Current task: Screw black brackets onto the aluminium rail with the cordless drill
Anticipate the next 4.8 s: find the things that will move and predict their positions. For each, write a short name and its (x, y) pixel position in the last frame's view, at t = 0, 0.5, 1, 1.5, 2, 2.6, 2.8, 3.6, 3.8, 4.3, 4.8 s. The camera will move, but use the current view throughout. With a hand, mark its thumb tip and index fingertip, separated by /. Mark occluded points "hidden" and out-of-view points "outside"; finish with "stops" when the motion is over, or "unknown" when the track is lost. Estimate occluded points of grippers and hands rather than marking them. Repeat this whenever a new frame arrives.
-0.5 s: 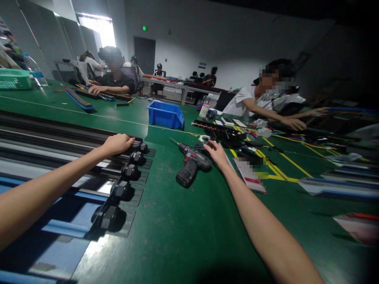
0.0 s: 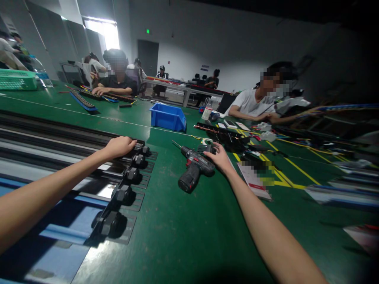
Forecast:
loose black bracket: (210, 149) (215, 149) (213, 149) (223, 148) (217, 148) (213, 149) (213, 149) (215, 149) (227, 151) (227, 150) (221, 149)
right hand: (205, 152)/(212, 142) (210, 148)/(214, 145) (206, 150)/(212, 144) (223, 144)/(225, 142) (210, 148)/(216, 142) (206, 150)/(214, 142) (207, 150)/(213, 143) (210, 148)/(215, 145) (231, 143)/(231, 144) (220, 151)/(231, 144) (214, 148)/(217, 145)

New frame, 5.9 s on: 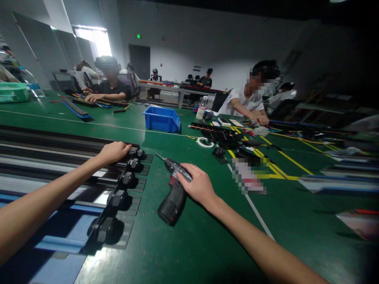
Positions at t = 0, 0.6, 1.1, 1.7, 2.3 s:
black and red cordless drill: (177, 183) (178, 185) (187, 175) (202, 181) (207, 177)
left hand: (132, 146)/(126, 153) (132, 145)/(126, 152) (132, 146)/(126, 153) (132, 144)/(126, 152) (98, 151)/(99, 157)
right hand: (180, 174)/(179, 166) (180, 174)/(179, 166) (189, 166)/(188, 160) (189, 164)/(186, 161) (102, 253)/(110, 224)

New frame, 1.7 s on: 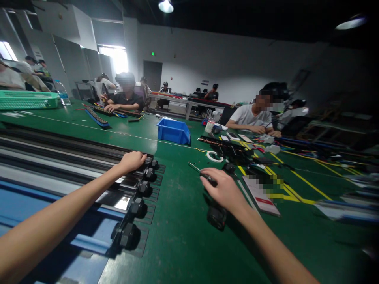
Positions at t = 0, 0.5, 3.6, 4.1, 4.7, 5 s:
bare blue aluminium rail: (59, 264) (59, 264) (88, 121) (113, 134) (106, 138) (96, 138)
left hand: (148, 155)/(141, 161) (124, 161)/(122, 165) unknown
right hand: (203, 179)/(199, 176) (125, 257)/(131, 230) (159, 161)/(161, 157) (167, 156)/(166, 153) (166, 157)/(166, 156) (165, 161)/(165, 159)

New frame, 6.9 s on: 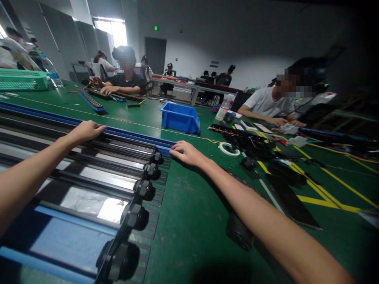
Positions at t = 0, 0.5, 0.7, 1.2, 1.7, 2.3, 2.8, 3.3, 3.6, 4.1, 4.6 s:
bare blue aluminium rail: (89, 125) (88, 125) (91, 125) (95, 123) (92, 123) (69, 120) (52, 127) stops
row of aluminium rails with black brackets: (71, 177) (71, 177) (71, 177) (71, 177) (71, 177) (71, 177) (64, 175) (53, 178) (53, 176) (51, 178) (40, 185)
left hand: (108, 128)/(100, 134) (106, 127)/(99, 132) (108, 128)/(101, 134) (111, 128)/(101, 134) (109, 129)/(95, 137) (108, 129)/(98, 136) (108, 128)/(98, 135) (104, 129)/(98, 135) (102, 130)/(98, 135) (101, 130)/(94, 136) (96, 133)/(93, 138)
right hand: (171, 153)/(172, 156) (166, 151)/(164, 154) (164, 150)/(161, 150) (167, 156)/(160, 153) (166, 155)/(159, 150) (170, 144)/(165, 141) outside/(73, 243) outside/(81, 252) outside/(91, 253) outside/(89, 262) outside/(78, 279)

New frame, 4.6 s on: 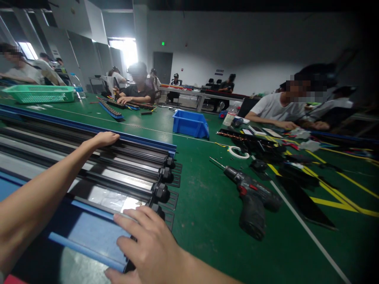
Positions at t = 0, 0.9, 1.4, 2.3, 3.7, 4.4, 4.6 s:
row of aluminium rails with black brackets: (82, 177) (74, 186) (76, 185) (71, 180) (55, 193) (72, 190) (72, 190)
left hand: (119, 137)/(115, 141) (113, 141)/(110, 146) (114, 140)/(111, 145) (131, 210)/(128, 215) (136, 214)/(129, 216) (157, 160)/(144, 166) (157, 175)/(143, 180)
right hand: outside/(122, 246) outside/(104, 276) (96, 281)/(106, 272) (154, 219)/(160, 204) (149, 216)/(156, 204) (167, 193)/(168, 179) (163, 194)/(165, 179)

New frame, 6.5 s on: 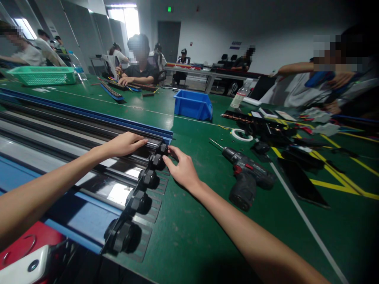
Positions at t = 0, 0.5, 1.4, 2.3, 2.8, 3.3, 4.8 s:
left hand: (148, 143)/(144, 148) (149, 142)/(140, 149) (148, 142)/(142, 146) (148, 144)/(141, 148) (150, 145)/(142, 149) (153, 152)/(139, 157) (152, 147)/(142, 154)
right hand: (166, 157)/(166, 147) (163, 162)/(164, 148) (162, 162)/(162, 149) (164, 160)/(165, 148) (163, 160)/(164, 148) (157, 168)/(158, 156) (144, 187)/(148, 171)

